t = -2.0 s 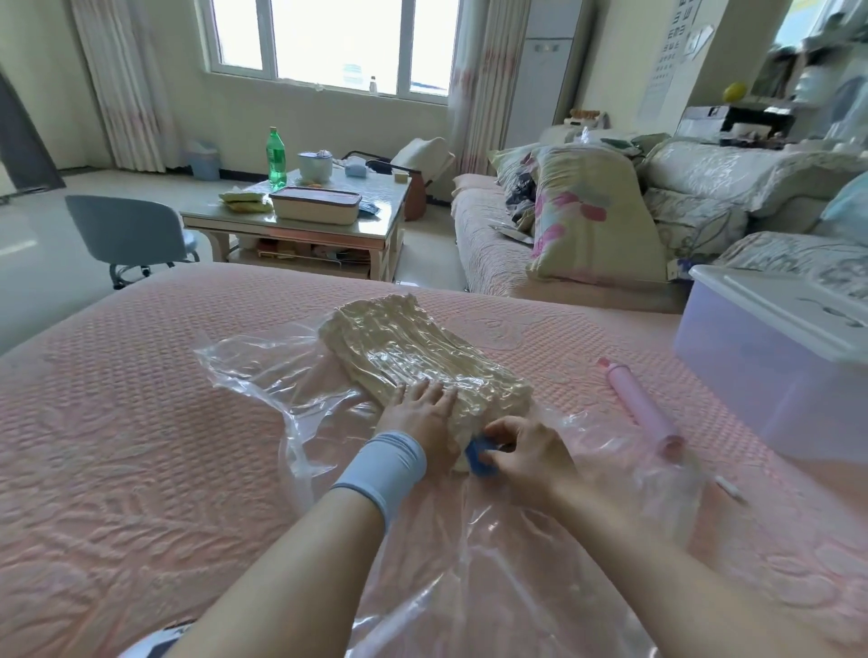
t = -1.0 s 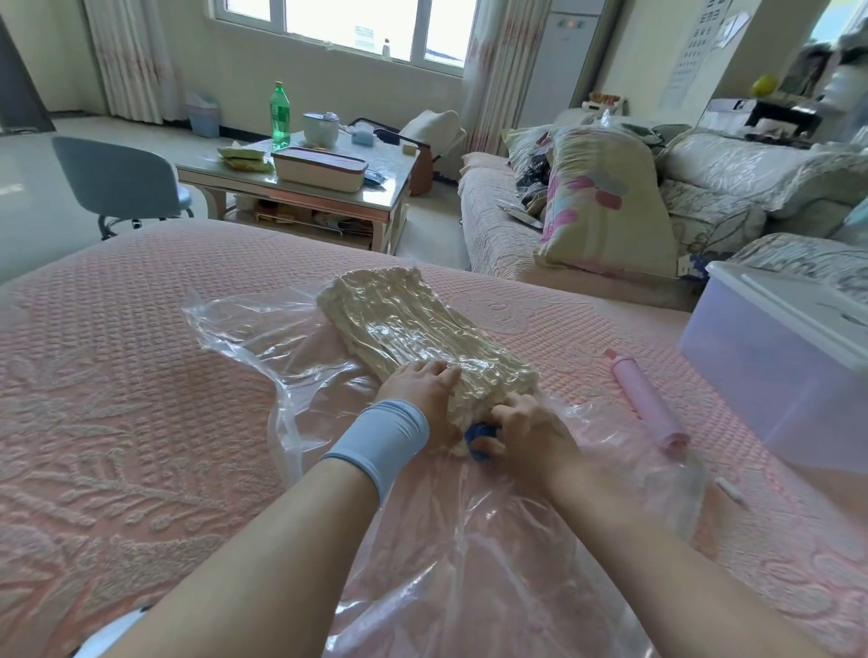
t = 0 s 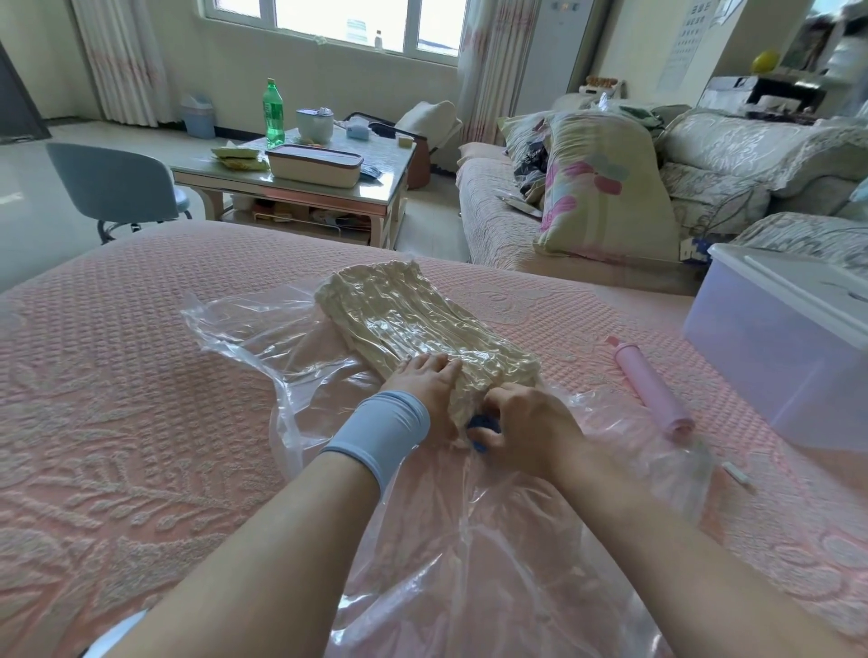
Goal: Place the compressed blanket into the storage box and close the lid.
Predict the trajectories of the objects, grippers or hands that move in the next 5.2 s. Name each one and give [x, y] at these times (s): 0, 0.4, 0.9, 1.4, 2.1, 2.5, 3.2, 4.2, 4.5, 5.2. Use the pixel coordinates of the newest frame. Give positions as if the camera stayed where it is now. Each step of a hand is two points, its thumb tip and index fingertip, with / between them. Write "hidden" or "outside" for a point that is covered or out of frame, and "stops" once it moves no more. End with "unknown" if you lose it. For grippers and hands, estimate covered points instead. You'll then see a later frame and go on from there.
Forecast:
beige blanket in clear vacuum bag: [425, 336] [425, 336] [424, 335] [425, 334] [456, 329] [479, 333] [492, 355] [492, 310] [483, 325] [476, 313]
blue valve cap: [480, 431] [479, 431] [480, 430] [478, 431] [457, 419] [446, 418] stops
left hand: [464, 431]/[460, 349] [461, 430]/[460, 348] [459, 429]/[461, 349] [459, 427]/[460, 347] [413, 388]/[439, 340] [401, 383]/[423, 342] [482, 591]/[464, 505] [476, 362]/[499, 353] [461, 356]/[455, 308] [461, 354]/[447, 320]
right hand: [473, 428]/[484, 414] [476, 431]/[487, 419] [486, 436]/[481, 420] [488, 432]/[491, 424] [488, 407]/[476, 352] [506, 410]/[472, 358] [505, 648]/[461, 507] [554, 322]/[523, 302] [554, 329]/[531, 296] [479, 392]/[483, 337]

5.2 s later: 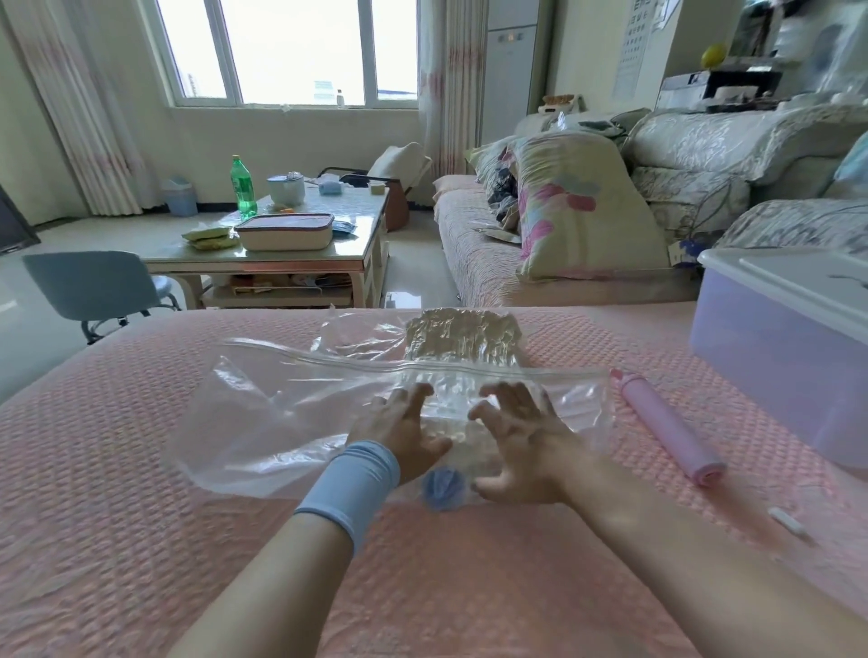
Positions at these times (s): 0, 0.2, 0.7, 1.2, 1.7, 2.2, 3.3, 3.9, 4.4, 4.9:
beige blanket in clear vacuum bag: [458, 380] [458, 380] [470, 358] [451, 339] [411, 395] [406, 406] [470, 582] [473, 542] stops
blue valve cap: [442, 487] [442, 487] [455, 464] [391, 479] [321, 495] hidden hidden hidden hidden hidden
translucent purple storage box: [787, 366] [787, 366] [787, 366] [787, 366] [787, 366] [787, 366] [787, 366] outside [860, 389] [826, 397]
white box lid with gray handle: [807, 285] [807, 285] [807, 285] [807, 285] [807, 285] [807, 285] [807, 285] outside outside outside
left hand: [447, 433]/[427, 393] [457, 460]/[433, 415] [501, 494]/[454, 389] [477, 426]/[446, 381] [305, 472]/[196, 433] [368, 440]/[332, 452] [507, 488]/[460, 477] [819, 337]/[792, 309] [849, 392]/[852, 323] [782, 372]/[821, 297]
right hand: [472, 478]/[469, 408] [513, 514]/[476, 408] [491, 456]/[472, 396] [504, 386]/[583, 323] [369, 513]/[361, 453] [421, 502]/[383, 453] [513, 552]/[504, 480] outside outside outside

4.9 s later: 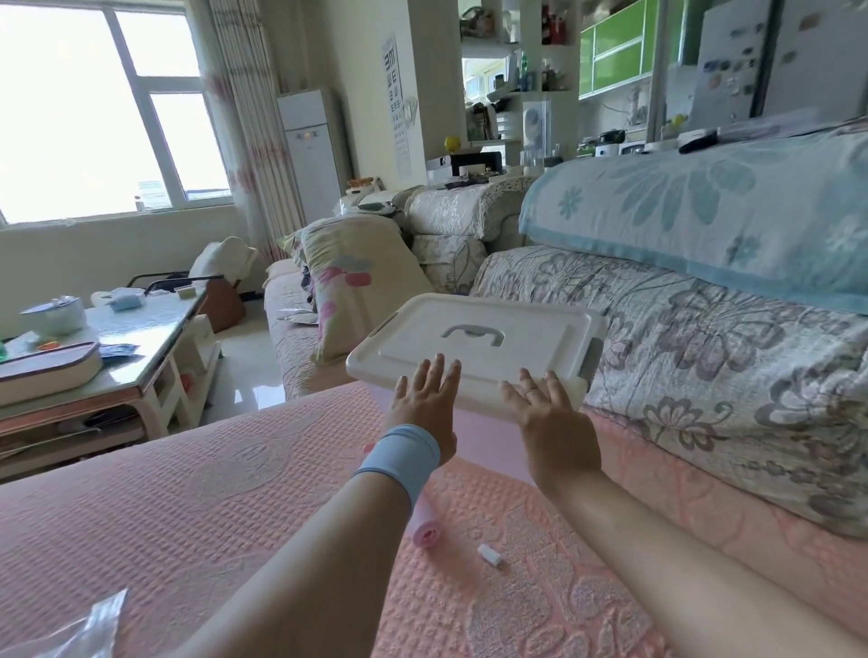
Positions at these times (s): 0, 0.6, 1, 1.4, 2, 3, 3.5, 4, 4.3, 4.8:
translucent purple storage box: [481, 434] [237, 473] [44, 622] [78, 651] outside outside outside outside outside outside
white box lid with gray handle: [475, 343] [208, 355] [28, 482] [4, 522] [14, 533] [53, 514] [91, 521] [93, 549] [107, 537] [124, 502]
left hand: [449, 422]/[454, 353] [271, 420]/[266, 365] [112, 530]/[126, 475] [143, 499]/[133, 466] [163, 544]/[140, 473] [3, 584]/outside outside outside outside outside
right hand: [547, 422]/[505, 372] [338, 435]/[307, 388] [189, 534]/[169, 479] [206, 482]/[198, 476] [268, 458]/[279, 440] [11, 655]/[33, 522] outside outside outside outside

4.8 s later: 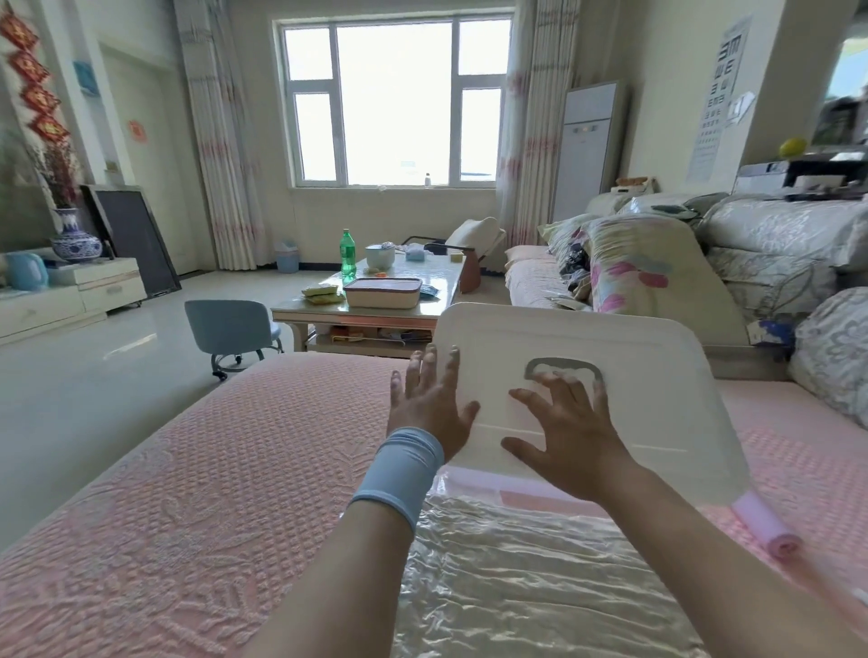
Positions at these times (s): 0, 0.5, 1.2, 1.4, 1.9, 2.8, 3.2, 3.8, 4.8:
beige blanket in clear vacuum bag: [529, 586] [529, 586] [529, 586] [529, 586] [529, 586] [529, 586] [529, 586] [571, 633] [552, 630]
translucent purple storage box: [495, 486] [560, 455] [577, 421] stops
white box lid with gray handle: [583, 396] [555, 367] [536, 348] [551, 342] [771, 384] outside [851, 527] stops
left hand: [474, 398]/[452, 346] [528, 406]/[512, 369] [535, 359]/[537, 347] [543, 357]/[549, 336] [787, 400]/[792, 352] [775, 503]/[779, 499] [468, 478]/[465, 467] [446, 525]/[401, 517] [487, 559]/[489, 345]
right hand: [505, 436]/[513, 388] [578, 414]/[606, 376] [593, 376]/[588, 356] [634, 373]/[611, 352] outside/[866, 393] [828, 517]/[792, 508] [482, 552]/[485, 490] [454, 599]/[452, 520] [463, 579]/[459, 371]

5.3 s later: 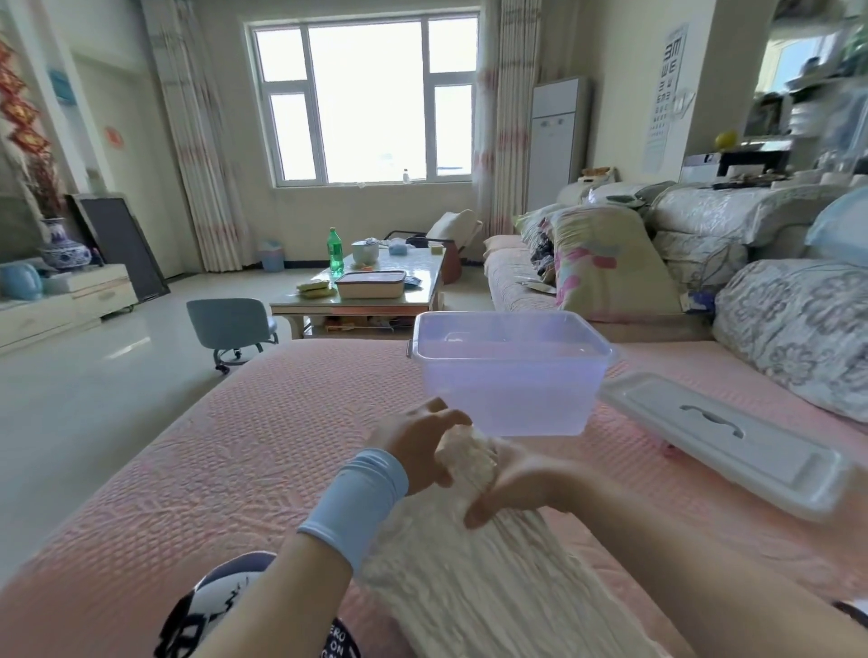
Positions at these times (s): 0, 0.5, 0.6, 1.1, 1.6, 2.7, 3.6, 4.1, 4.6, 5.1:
beige blanket in clear vacuum bag: [495, 570] [524, 449] [546, 466] [551, 468] [610, 253] [530, 331] [530, 434] [532, 445] [527, 463] [508, 470]
left hand: [450, 475]/[469, 415] [441, 418]/[443, 309] [450, 460]/[448, 351] [461, 477]/[474, 407] [477, 250]/[489, 184] [489, 326]/[473, 313] [522, 303]/[498, 305] [529, 337]/[505, 311] [539, 361]/[529, 340] [561, 364]/[537, 341]
right hand: [468, 531]/[458, 477] [471, 422]/[459, 364] [470, 451]/[460, 395] [519, 481]/[493, 409] [542, 255]/[517, 198] [517, 325]/[510, 317] [541, 312]/[541, 318] [559, 344]/[552, 314] [559, 358]/[548, 331] [552, 363]/[544, 337]

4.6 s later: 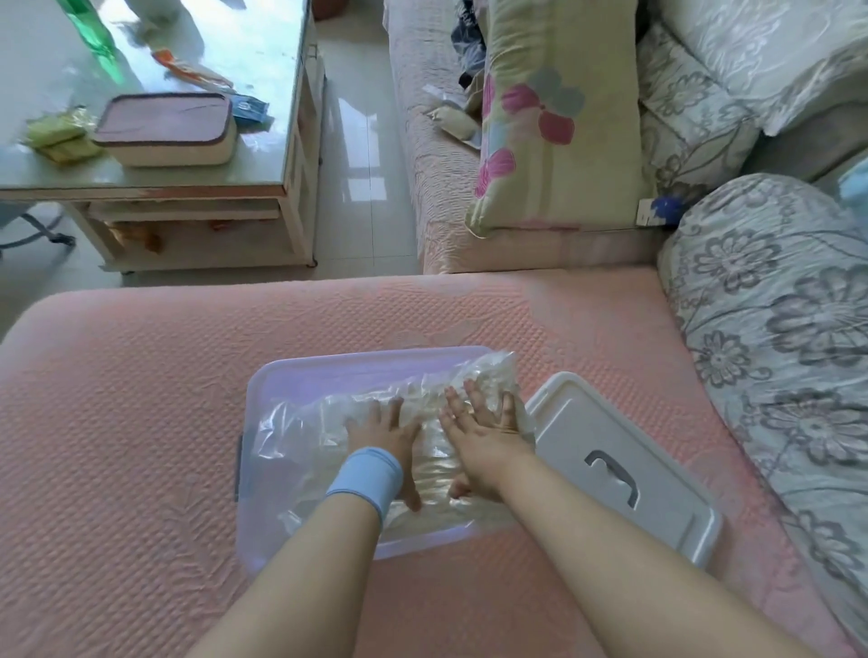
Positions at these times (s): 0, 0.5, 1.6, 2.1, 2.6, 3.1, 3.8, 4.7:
beige blanket in clear vacuum bag: [420, 454] [412, 457] [399, 460] [398, 457] [390, 461] [399, 455] [388, 457] [386, 458]
left hand: [423, 505]/[417, 413] [455, 496]/[430, 402] [319, 528]/[315, 437] [339, 511]/[334, 423] [379, 469]/[366, 408] [420, 493]/[432, 402] [373, 441]/[379, 396] [387, 435]/[395, 415]
right hand: [452, 484]/[444, 404] [444, 482]/[439, 405] [344, 529]/[332, 425] [342, 528]/[346, 420] [429, 458]/[405, 389] [455, 496]/[457, 399] [430, 450]/[435, 397] [408, 439]/[396, 420]

